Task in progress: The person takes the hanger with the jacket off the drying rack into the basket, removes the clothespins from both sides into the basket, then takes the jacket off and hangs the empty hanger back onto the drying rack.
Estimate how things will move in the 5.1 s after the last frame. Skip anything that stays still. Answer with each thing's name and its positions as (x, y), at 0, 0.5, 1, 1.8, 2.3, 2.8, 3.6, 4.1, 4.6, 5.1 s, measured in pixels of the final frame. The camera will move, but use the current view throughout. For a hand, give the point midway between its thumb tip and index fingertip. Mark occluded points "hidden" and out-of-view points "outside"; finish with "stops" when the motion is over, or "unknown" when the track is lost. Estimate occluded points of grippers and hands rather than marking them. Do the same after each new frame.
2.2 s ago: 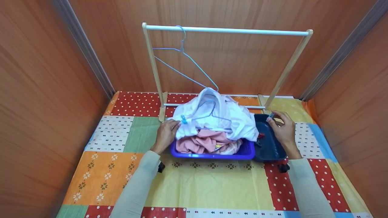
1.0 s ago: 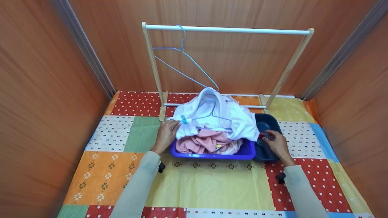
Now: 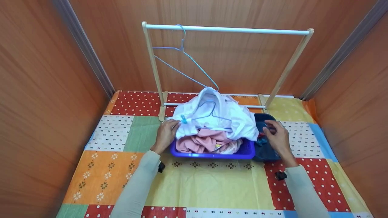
turquoise clothespin: (184, 119) (184, 119) (184, 119) (184, 119) (184, 119) (183, 117) (182, 120) (181, 114) (182, 115) (191, 115)
right hand: (262, 124) (252, 120) (231, 126) (197, 126) (182, 119) (178, 117) (178, 118) (176, 115) (178, 115) (186, 116)

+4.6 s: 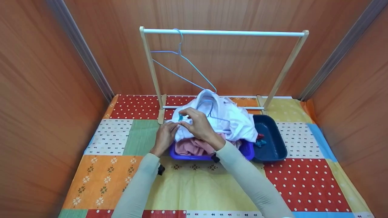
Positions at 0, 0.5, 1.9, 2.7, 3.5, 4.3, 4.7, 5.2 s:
turquoise clothespin: (181, 118) (189, 118) (244, 117) (266, 119) (267, 126) (267, 137) stops
right hand: (176, 118) (185, 119) (241, 116) (262, 118) (265, 124) (266, 125) (264, 121) (252, 121)

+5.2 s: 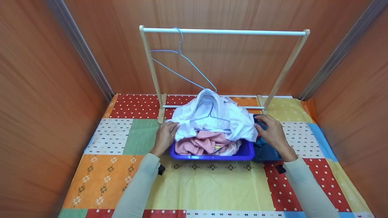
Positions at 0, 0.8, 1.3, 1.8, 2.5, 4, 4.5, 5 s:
right hand: (252, 121) (231, 121) (226, 122) (226, 124) (236, 124) (252, 127) (252, 129) (250, 124)

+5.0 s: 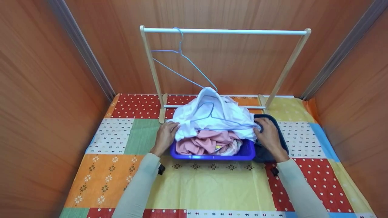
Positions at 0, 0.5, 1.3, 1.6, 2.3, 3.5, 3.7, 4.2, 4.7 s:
blue wire hanger: (211, 121) (211, 121) (211, 120) (214, 119) (224, 119) (242, 113) (245, 112) (254, 103) (267, 96)
right hand: (251, 123) (243, 125) (245, 122) (249, 121) (264, 118) (283, 117) (286, 117) (296, 112) (310, 107)

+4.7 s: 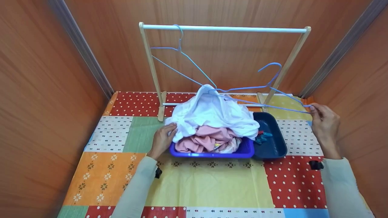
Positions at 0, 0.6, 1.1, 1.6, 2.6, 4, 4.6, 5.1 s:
blue wire hanger: (267, 94) (279, 84) (281, 71) (270, 62) (249, 53) (240, 61) stops
left hand: (174, 128) (174, 128) (174, 128) (174, 128) (174, 127) (174, 127) (173, 126) (164, 125)
right hand: (309, 105) (322, 100) (323, 91) (311, 82) (287, 71) (278, 81) (267, 101) (257, 117)

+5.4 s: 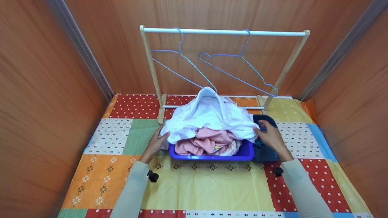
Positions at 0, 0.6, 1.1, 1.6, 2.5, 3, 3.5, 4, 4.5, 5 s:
left hand: (163, 129) (164, 129) (174, 124) (197, 130) (211, 144) (210, 146) (192, 134) (169, 125) (165, 127) (168, 127)
right hand: (254, 123) (252, 126) (247, 124) (232, 127) (216, 140) (216, 143) (226, 134) (240, 117) (240, 110) (235, 112)

